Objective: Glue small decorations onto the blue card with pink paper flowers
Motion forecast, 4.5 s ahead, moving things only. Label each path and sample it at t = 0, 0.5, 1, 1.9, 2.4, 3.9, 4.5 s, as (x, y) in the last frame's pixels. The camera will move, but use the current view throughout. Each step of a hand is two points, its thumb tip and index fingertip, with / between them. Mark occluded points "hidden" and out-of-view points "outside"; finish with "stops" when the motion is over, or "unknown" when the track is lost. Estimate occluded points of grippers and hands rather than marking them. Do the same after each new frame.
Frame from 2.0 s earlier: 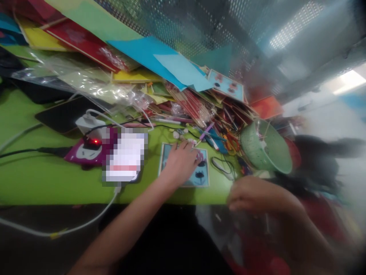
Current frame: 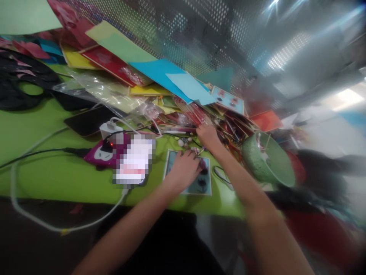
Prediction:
left hand: (201, 167)/(198, 163) (201, 167)/(198, 164) (201, 167)/(197, 164) (199, 162)/(199, 156) (190, 150)/(191, 141) (208, 177)/(200, 177) (209, 185)/(205, 184)
right hand: (199, 132)/(198, 133) (200, 136)/(199, 137) (198, 136)/(198, 136) (224, 173)/(220, 173) (199, 148)/(197, 148) (185, 146)/(180, 140) (177, 142)/(176, 144)

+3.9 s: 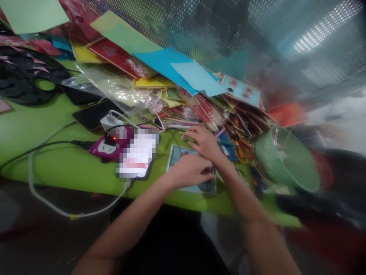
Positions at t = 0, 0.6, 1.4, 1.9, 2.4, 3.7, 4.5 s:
left hand: (213, 175)/(204, 175) (213, 183)/(209, 182) (199, 149)/(200, 140) (189, 142)/(190, 135) (194, 144)/(197, 133) (200, 131)/(203, 128) (220, 143)/(215, 142)
right hand: (190, 141)/(184, 135) (181, 136)/(181, 138) unknown

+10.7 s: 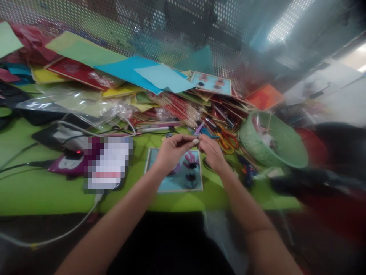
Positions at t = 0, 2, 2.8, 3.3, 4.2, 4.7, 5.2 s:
left hand: (199, 143)/(197, 139) (162, 134)/(166, 131) (166, 125)/(167, 121) (181, 131)/(178, 128) (180, 129)/(176, 126) (181, 132)/(180, 124) (185, 134)/(183, 126)
right hand: (198, 140)/(203, 149) (257, 149)/(235, 164) (176, 136)/(175, 134) (180, 133)/(177, 128) (178, 132)/(180, 126) (178, 130)/(185, 136) (180, 130)/(186, 137)

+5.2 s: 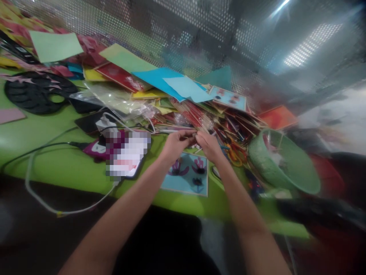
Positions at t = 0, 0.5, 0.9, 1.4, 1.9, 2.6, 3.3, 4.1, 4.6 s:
small beige decoration: (195, 134) (195, 134) (195, 134) (195, 134) (195, 133) (195, 135) (195, 133) (186, 131) hidden
left hand: (200, 139)/(198, 133) (199, 138)/(198, 132) (200, 139)/(198, 132) (200, 139)/(199, 132) (199, 136)/(198, 130) (199, 138)/(199, 133) (199, 137)/(198, 132) (190, 131)/(188, 128) (179, 141)/(184, 137)
right hand: (195, 135)/(199, 142) (197, 135)/(198, 143) (198, 135)/(200, 142) (197, 135)/(200, 142) (200, 132)/(201, 141) (197, 135)/(200, 142) (198, 136)/(201, 142) (202, 133)/(197, 135) (193, 141)/(193, 138)

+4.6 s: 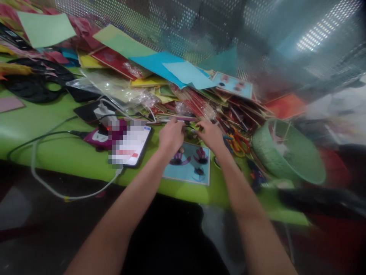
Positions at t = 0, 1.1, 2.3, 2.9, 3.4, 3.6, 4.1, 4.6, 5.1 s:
left hand: (180, 131)/(186, 127) (193, 121)/(193, 126) (184, 129)/(189, 126) (185, 128)/(189, 126) (185, 126)/(190, 124) (185, 125)/(190, 123) (185, 124)/(189, 122) (185, 123)/(191, 119) (189, 119)/(193, 118)
right hand: (195, 131)/(195, 128) (195, 127)/(196, 124) (198, 134)/(197, 134) (206, 136)/(204, 133) (198, 133)/(196, 131) (202, 135)/(201, 134) (201, 138)/(200, 139) (201, 137)/(201, 140) (237, 193)/(230, 191)

